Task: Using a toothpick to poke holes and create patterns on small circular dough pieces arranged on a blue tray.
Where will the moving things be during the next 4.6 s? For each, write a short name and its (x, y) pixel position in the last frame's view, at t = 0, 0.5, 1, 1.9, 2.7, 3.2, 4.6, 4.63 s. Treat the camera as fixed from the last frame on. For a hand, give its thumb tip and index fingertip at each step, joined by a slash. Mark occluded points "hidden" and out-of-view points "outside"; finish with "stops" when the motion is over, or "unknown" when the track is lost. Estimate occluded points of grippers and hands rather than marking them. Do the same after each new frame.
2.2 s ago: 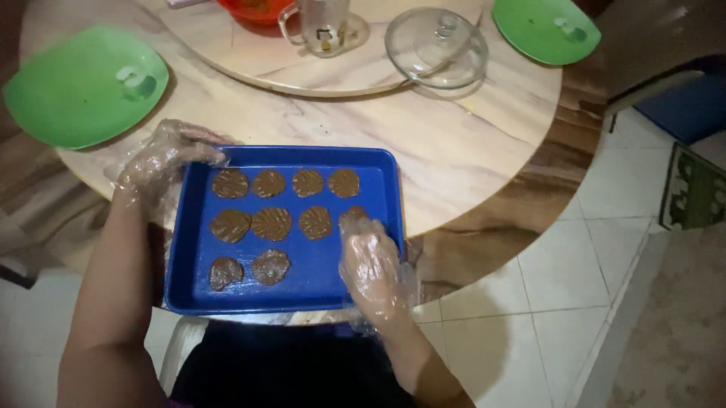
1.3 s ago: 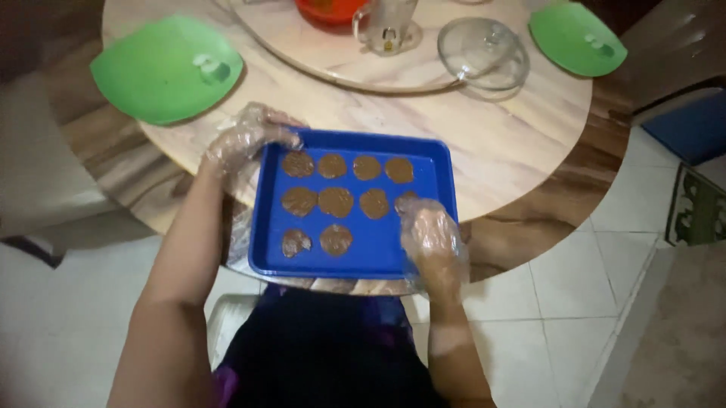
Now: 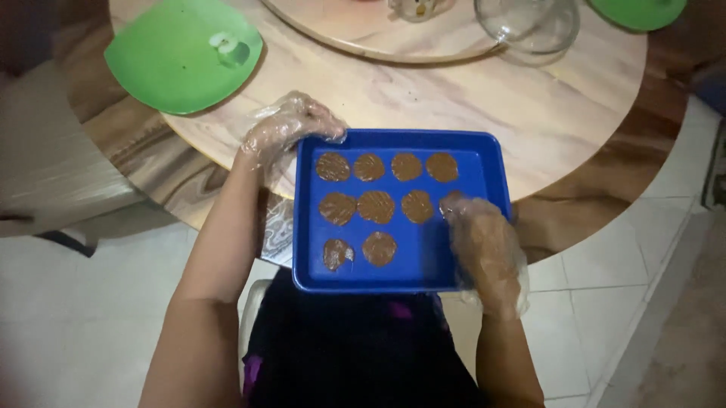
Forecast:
right hand: (444, 212)/(451, 220) (469, 208)/(482, 212) (465, 198)/(454, 199) (480, 215)/(469, 222) (478, 211)/(469, 220) (480, 191)/(465, 191) (485, 219)/(479, 218) (484, 211)/(476, 206)

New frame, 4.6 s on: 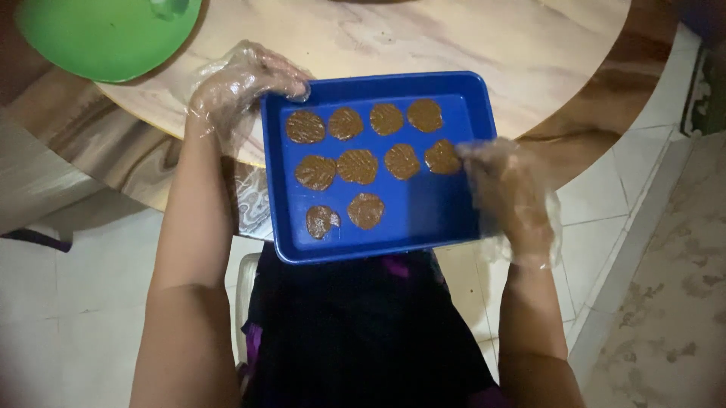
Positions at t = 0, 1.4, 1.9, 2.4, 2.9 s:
right hand: (474, 162)/(466, 158) (481, 184)/(481, 166) (462, 151)/(434, 158) (476, 146)/(458, 158) (468, 150)/(449, 159)

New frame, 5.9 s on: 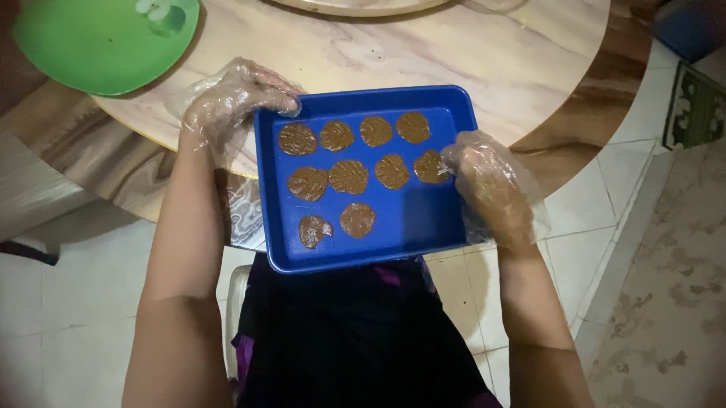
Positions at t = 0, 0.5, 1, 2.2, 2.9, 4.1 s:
toothpick: (440, 171) (446, 171) (441, 169) (440, 164) (438, 167) (436, 155)
right hand: (485, 148)/(484, 148) (494, 152)/(484, 137) (479, 164)/(475, 148) (457, 148)/(448, 163) (454, 156)/(445, 160) (456, 147)/(443, 149)

